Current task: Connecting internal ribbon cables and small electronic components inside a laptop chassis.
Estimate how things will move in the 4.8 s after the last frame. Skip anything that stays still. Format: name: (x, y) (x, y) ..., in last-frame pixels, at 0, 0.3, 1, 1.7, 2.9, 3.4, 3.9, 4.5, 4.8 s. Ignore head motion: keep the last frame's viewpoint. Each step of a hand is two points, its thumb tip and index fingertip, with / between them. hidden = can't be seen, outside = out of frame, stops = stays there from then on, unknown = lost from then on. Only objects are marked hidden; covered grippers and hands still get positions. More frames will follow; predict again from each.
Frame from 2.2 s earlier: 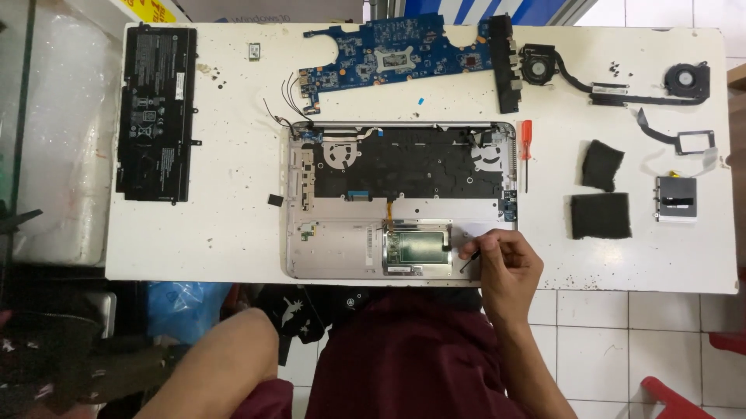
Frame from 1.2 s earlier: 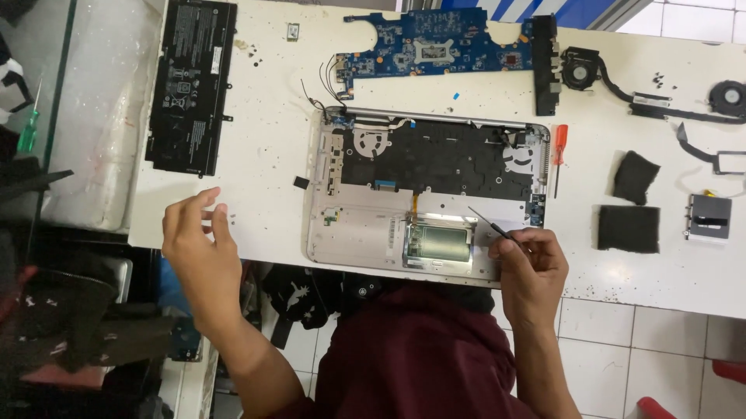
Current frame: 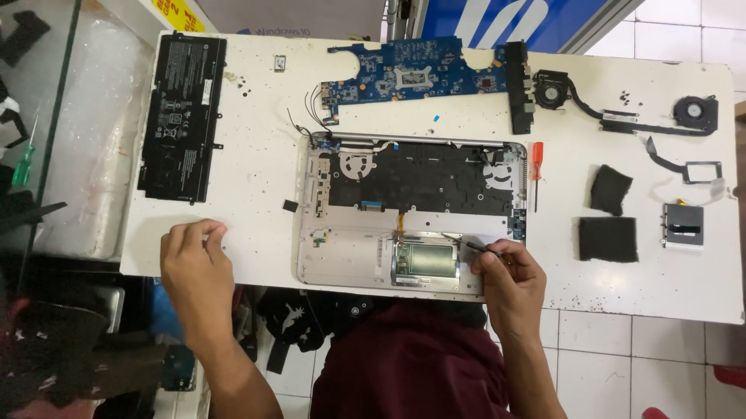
left hand: (219, 227)/(220, 228) (238, 228)/(235, 233) (360, 239)/(368, 241) (457, 259)/(458, 263) (451, 249)/(456, 250) (451, 249)/(453, 250) (449, 246)/(450, 249) (445, 235)/(447, 239) (446, 235)/(449, 236)
right hand: (484, 257)/(490, 251) (486, 258)/(492, 251) (502, 258)/(502, 252) (508, 255)/(508, 246) (511, 258)/(510, 254) (509, 257)/(508, 255) (504, 258)/(505, 258) (482, 259)/(493, 262) (480, 263)/(492, 266)

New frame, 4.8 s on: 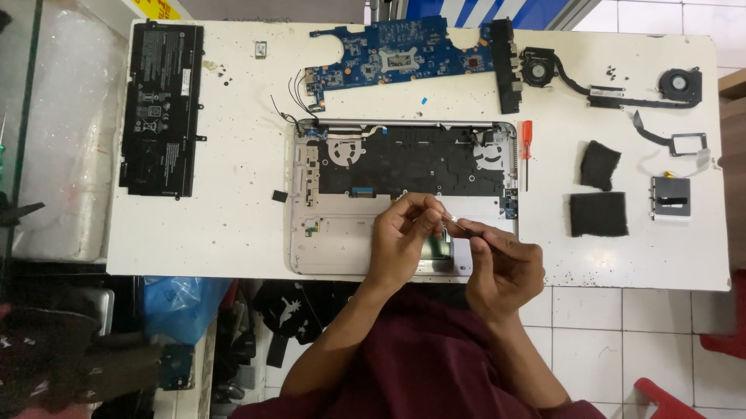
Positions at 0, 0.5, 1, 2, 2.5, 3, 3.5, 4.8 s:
small black screwdriver: (473, 233) (489, 240) (485, 224) (468, 214) stops
left hand: (438, 211)/(440, 212) (450, 217)/(453, 218) (460, 214)/(462, 213) (451, 214)/(451, 216) (446, 216)/(452, 218) (446, 216)/(453, 217) (446, 215)/(454, 216) (458, 218)/(453, 220)
right hand: (473, 235)/(485, 238) (495, 241)/(508, 242) (483, 222)/(496, 220) (467, 215)/(463, 209) (468, 214)/(462, 210) (469, 214)/(461, 210) (468, 214)/(460, 211) (457, 212)/(466, 218)

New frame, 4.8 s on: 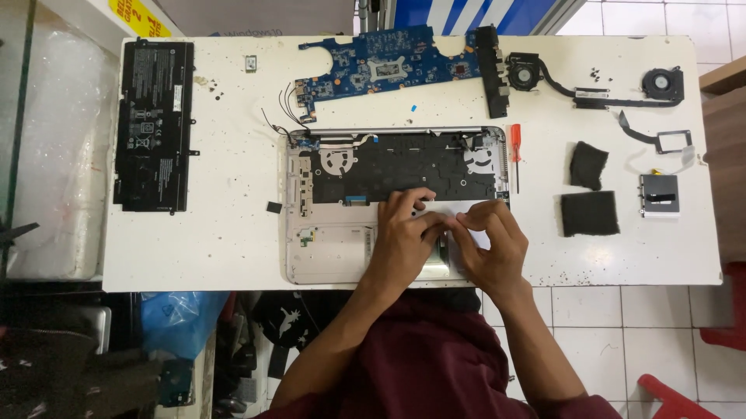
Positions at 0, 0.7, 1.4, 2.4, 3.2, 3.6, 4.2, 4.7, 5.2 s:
small black screwdriver: (459, 222) (462, 223) (466, 219) (460, 221) (466, 216) (462, 213) (451, 215) (466, 208) (489, 213)
left hand: (450, 224)/(446, 226) (455, 221)/(455, 222) (448, 216)/(463, 222) (449, 220)/(450, 216) (436, 225)/(434, 223) (436, 229)/(434, 228) (438, 225)/(433, 223) (438, 226)/(432, 222) (436, 232)/(430, 235)
right hand: (448, 218)/(457, 223) (455, 219)/(456, 223) (459, 215)/(464, 222) (454, 214)/(455, 218) (473, 206)/(481, 207) (463, 205)/(472, 203) (454, 208)/(458, 212) (469, 198)/(476, 202) (501, 199)/(504, 203)

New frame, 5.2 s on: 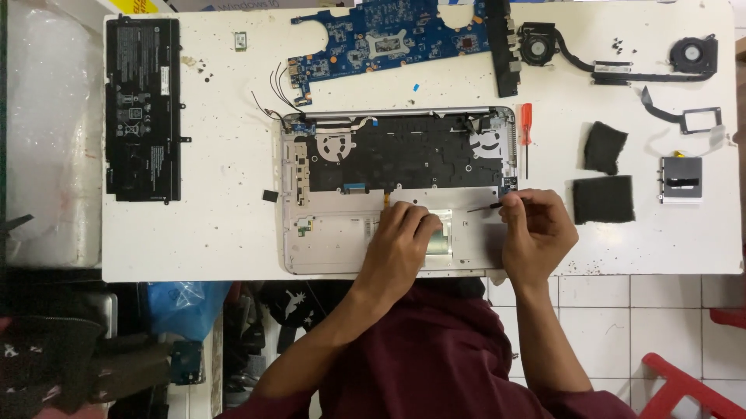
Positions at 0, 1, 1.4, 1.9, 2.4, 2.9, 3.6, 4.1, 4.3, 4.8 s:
small black screwdriver: (495, 205) (468, 208) (462, 207) (450, 213) (450, 210) (451, 208) (454, 207) (513, 211) (509, 213) (500, 216)
left hand: (439, 224)/(432, 227) (458, 242)/(446, 218) (456, 242)/(447, 219) (456, 243)/(444, 225) (455, 243)/(442, 225) (452, 246)/(441, 228) (452, 247)/(439, 230) (462, 247)/(446, 214) (463, 252)/(443, 220) (423, 255)/(407, 220)
right hand: (509, 190)/(513, 194) (474, 198)/(475, 197) (469, 197)/(462, 201) (462, 199)/(444, 213) (462, 198)/(450, 212) (453, 202)/(451, 208) (451, 200)/(456, 207) (531, 200)/(528, 204) (525, 202)/(522, 207) (516, 208)/(513, 209)

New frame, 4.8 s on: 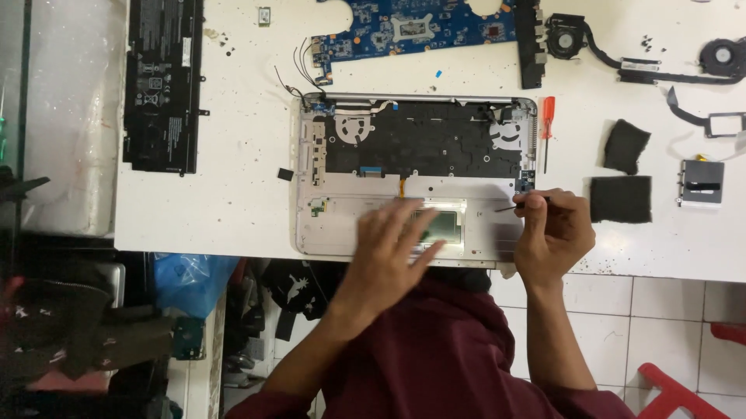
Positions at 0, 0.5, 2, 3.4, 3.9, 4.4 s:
small black screwdriver: (519, 206) (478, 212) (465, 238) (408, 211) (404, 203) (415, 217)
left hand: (438, 241)/(425, 204) (227, 212)/(217, 206) (414, 227)/(417, 224) (394, 206)/(398, 204) stops
right hand: (537, 198)/(532, 200) (491, 197)/(489, 201) (488, 247)/(488, 235) (417, 207)/(414, 206) (409, 199)/(408, 196) (412, 218)/(426, 212)

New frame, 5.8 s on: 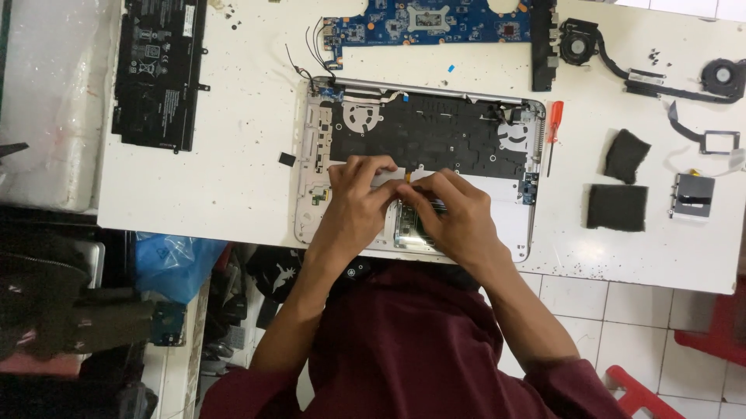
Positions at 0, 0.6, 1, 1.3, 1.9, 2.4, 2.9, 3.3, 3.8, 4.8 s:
right hand: (400, 189)/(408, 191) (403, 196)/(412, 195) (404, 193)/(413, 192) (405, 194)/(411, 194) (408, 195)/(413, 196) (408, 195)/(413, 196) (408, 192)/(414, 193) (415, 186)/(411, 188) (413, 189)/(406, 179) (421, 185)/(419, 175)

